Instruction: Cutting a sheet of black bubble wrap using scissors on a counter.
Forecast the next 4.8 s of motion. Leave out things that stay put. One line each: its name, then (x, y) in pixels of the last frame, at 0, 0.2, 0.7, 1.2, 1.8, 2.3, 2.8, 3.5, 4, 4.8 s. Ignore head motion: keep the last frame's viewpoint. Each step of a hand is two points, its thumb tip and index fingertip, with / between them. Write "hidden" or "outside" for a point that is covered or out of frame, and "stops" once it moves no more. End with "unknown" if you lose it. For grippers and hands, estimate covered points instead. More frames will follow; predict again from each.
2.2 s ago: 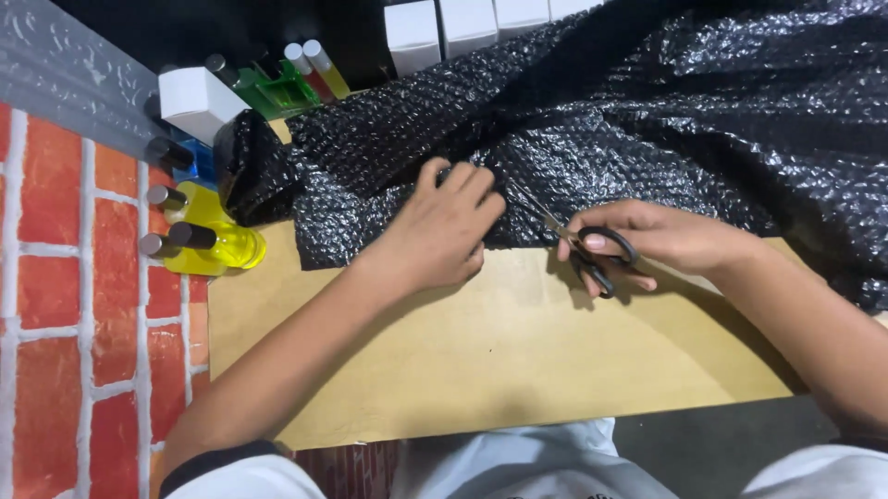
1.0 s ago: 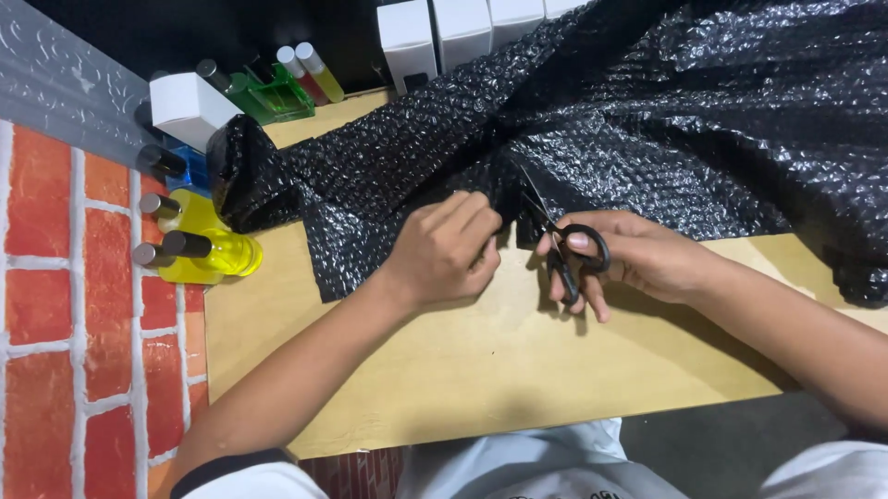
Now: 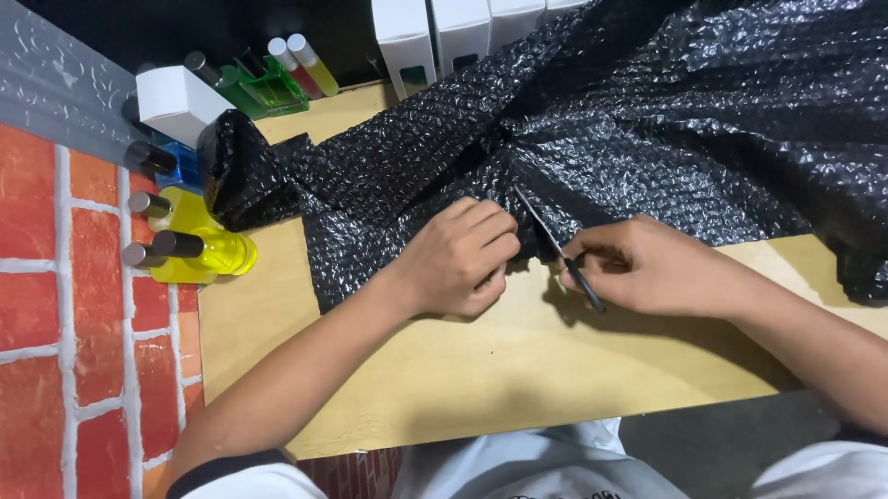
black-handled scissors: (563, 258) (571, 261) (570, 255) (585, 256) (616, 178) (585, 212) (584, 203) (585, 205) (585, 206) (579, 230)
black bubble wrap sheet: (586, 143) (586, 143) (585, 147) (584, 150) (591, 122) (584, 115) stops
left hand: (501, 263)/(504, 258) (502, 263)/(503, 256) (500, 261)/(504, 249) (509, 256)/(507, 241) (491, 203)/(474, 152) (497, 209)/(470, 144) (490, 216)/(506, 166) (500, 241)/(508, 169) (500, 260)/(504, 171) (495, 246)/(505, 171)
right hand: (576, 281)/(571, 283) (593, 288)/(574, 278) (586, 273)/(571, 279) (608, 270)/(596, 288) (631, 195)/(602, 195) (594, 231)/(570, 227) (595, 219)/(570, 217) (595, 221)/(570, 218) (597, 222)/(573, 220) (593, 236)/(571, 252)

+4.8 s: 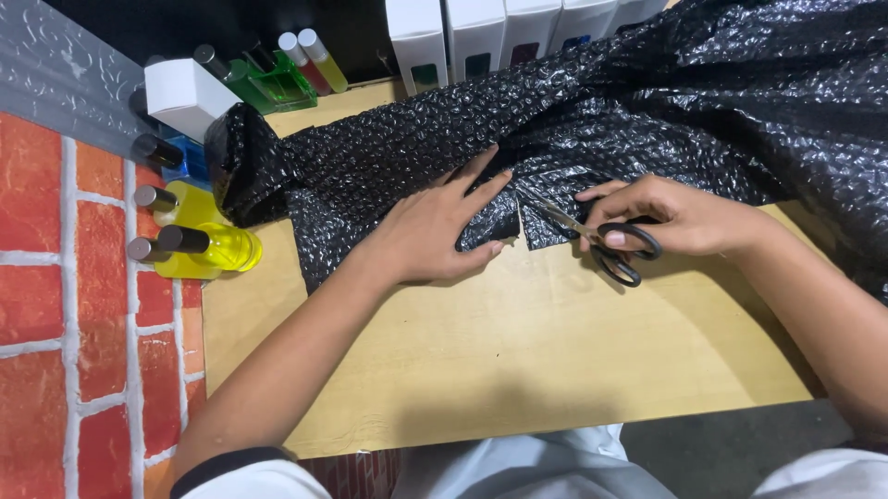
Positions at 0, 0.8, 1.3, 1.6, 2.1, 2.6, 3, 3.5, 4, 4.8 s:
black-handled scissors: (588, 233) (571, 243) (565, 241) (560, 238) (551, 234) (554, 238) (557, 244) (557, 247) stops
black bubble wrap sheet: (594, 116) (594, 117) (589, 120) (587, 122) (581, 124) (581, 123) (580, 125) stops
left hand: (503, 248)/(514, 173) (490, 231)/(484, 225) (497, 229)/(502, 214) (502, 237)/(502, 229) (513, 246)/(504, 241) (499, 211)/(502, 188) (516, 234)/(511, 152) (519, 235)/(516, 153) (526, 247)/(523, 159) (527, 259)/(515, 180)
right hand: (603, 240)/(579, 255) (580, 255)/(585, 261) (564, 247)/(566, 273) (561, 242)/(543, 260) (556, 240)/(533, 246) (559, 258)/(535, 253) (563, 261)/(539, 261) (568, 270)/(533, 255) (565, 278)/(531, 257) (554, 278)/(531, 266)

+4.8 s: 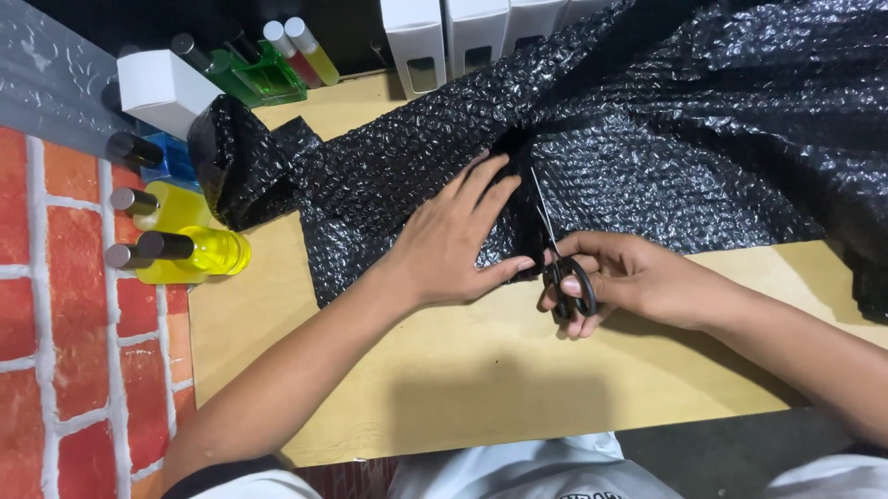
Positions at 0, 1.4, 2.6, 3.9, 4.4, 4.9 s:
left hand: (531, 266)/(520, 181) (515, 256)/(521, 246) (511, 257)/(519, 251) (508, 258)/(517, 254) (499, 242)/(511, 235) (502, 235)/(521, 187)
right hand: (560, 287)/(535, 272) (557, 268)/(529, 251) (558, 273)/(528, 255) (554, 277)/(528, 261) (555, 278)/(527, 265) (570, 260)/(540, 252)

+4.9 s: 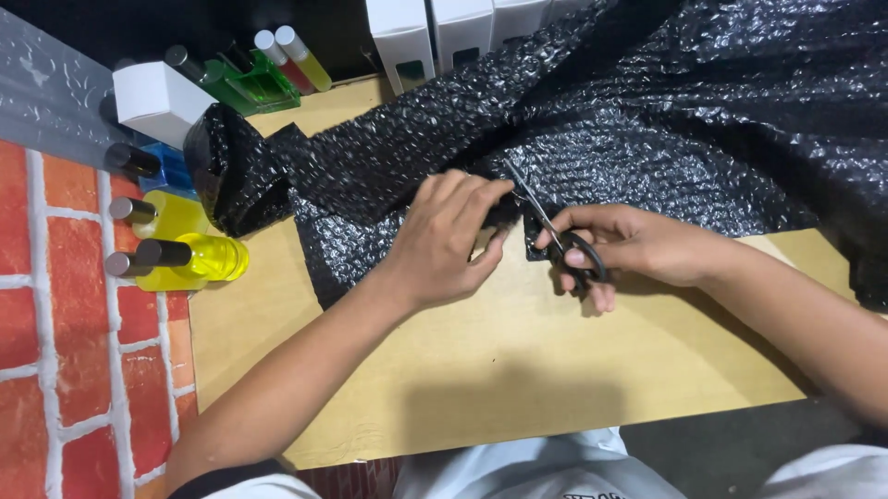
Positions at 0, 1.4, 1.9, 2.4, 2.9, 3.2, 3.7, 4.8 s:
black-handled scissors: (558, 237) (607, 226) (578, 243) (560, 244) (559, 231) (559, 235) (559, 242) (554, 232)
black bubble wrap sheet: (580, 126) (588, 107) (585, 109) (580, 112) (582, 119) (582, 126) stops
left hand: (497, 235)/(513, 186) (492, 250)/(497, 164) (485, 253)/(509, 177) (486, 254)/(502, 177) (495, 261)/(521, 172) (505, 272)/(532, 187) (490, 249)/(523, 199) (497, 256)/(534, 219)
right hand: (564, 258)/(536, 251) (625, 253)/(589, 257) (605, 252)/(565, 276) (569, 258)/(540, 265) (562, 245)/(542, 251) (562, 251)/(544, 260) (562, 257)/(555, 278) (556, 248)/(541, 256)

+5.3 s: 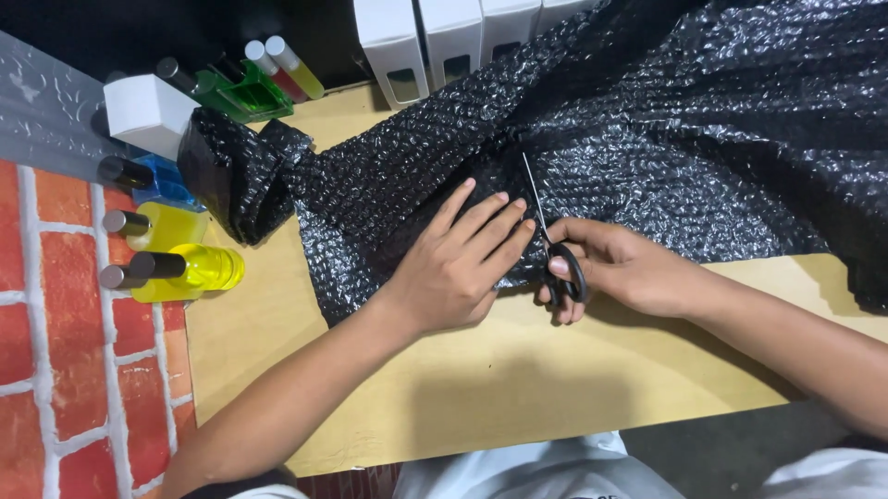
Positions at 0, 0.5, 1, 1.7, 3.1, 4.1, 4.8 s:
black-handled scissors: (549, 243) (549, 244) (547, 247) (547, 249) (636, 163) (639, 165) (596, 277)
black bubble wrap sheet: (576, 136) (577, 138) (573, 140) (572, 142) (595, 126) (593, 127) (587, 128)
left hand: (496, 266)/(528, 228) (492, 251)/(533, 226) (495, 249)/(533, 228) (495, 250)/(534, 230) (482, 231)/(495, 177) (502, 252)/(520, 184) (504, 253)/(519, 186)
right hand: (551, 259)/(539, 265) (546, 267)/(524, 262) (545, 270)/(523, 267) (545, 272)/(523, 268) (637, 190)/(613, 176) (646, 198)/(625, 185) (610, 297)/(595, 310)

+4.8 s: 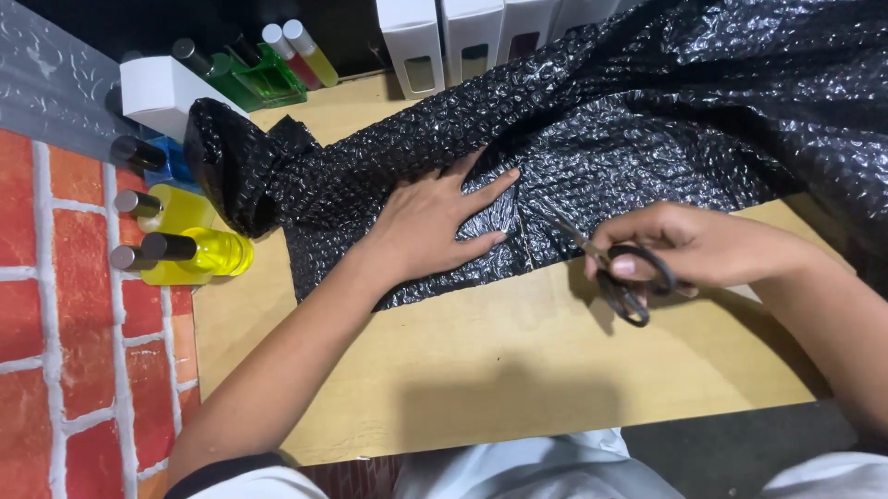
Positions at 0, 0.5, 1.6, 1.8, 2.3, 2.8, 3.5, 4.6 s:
black-handled scissors: (598, 255) (567, 260) (553, 251) (548, 247) (541, 240) (537, 236) (534, 234) (620, 150)
left hand: (509, 237)/(522, 173) (504, 236)/(523, 172) (504, 219)/(516, 149) (506, 224)/(515, 150) (501, 217)/(511, 146) (500, 213)/(508, 142) (506, 222)/(503, 138) (501, 217)/(493, 136)
right hand: (613, 272)/(597, 288) (570, 276)/(554, 292) (553, 265)/(539, 272) (547, 265)/(532, 265) (539, 261)/(525, 259) (535, 255)/(520, 250) (535, 255)/(517, 255) (626, 174)/(602, 167)

